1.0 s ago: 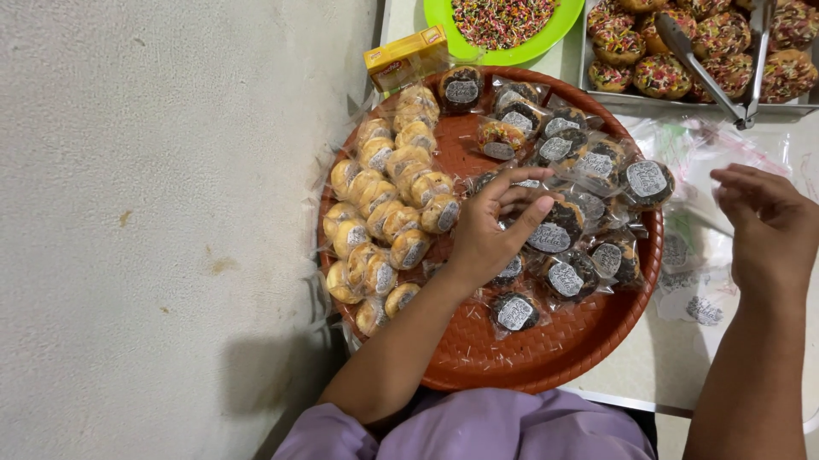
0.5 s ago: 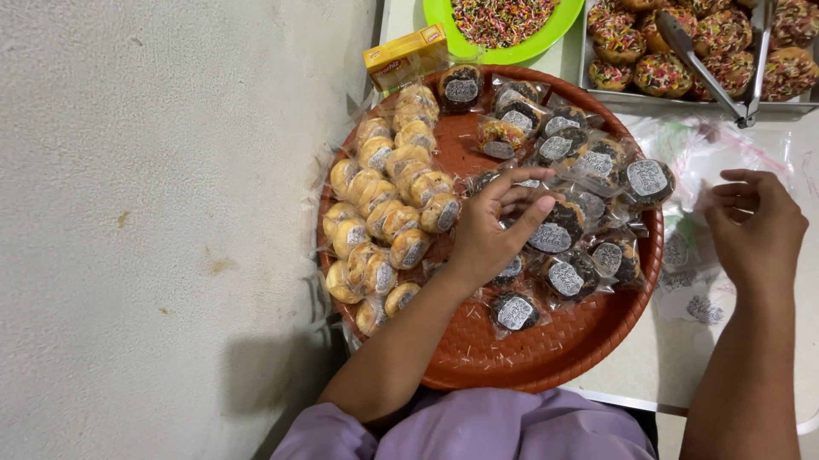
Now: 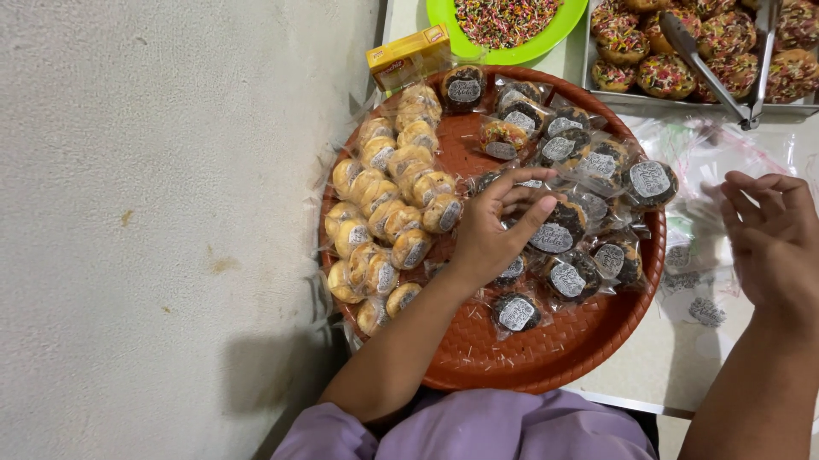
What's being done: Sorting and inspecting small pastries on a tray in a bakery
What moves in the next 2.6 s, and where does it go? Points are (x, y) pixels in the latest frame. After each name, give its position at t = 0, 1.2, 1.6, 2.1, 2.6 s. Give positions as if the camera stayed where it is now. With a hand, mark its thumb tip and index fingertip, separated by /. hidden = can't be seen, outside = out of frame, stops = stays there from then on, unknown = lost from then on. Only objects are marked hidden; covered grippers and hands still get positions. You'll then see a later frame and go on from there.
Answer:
chocolate-topped pastry in clear labeled wrapper: (555, 225) (559, 225) (555, 223) (544, 202) (542, 212)
left hand: (553, 203)/(553, 177) (557, 207)/(562, 174) (553, 203)/(557, 173) (532, 187)/(536, 171) (534, 189)/(534, 184)
right hand: (732, 242)/(759, 192) (735, 194)/(740, 186) (798, 192)/(799, 172) (609, 164)/(600, 150) (562, 183)/(565, 167)

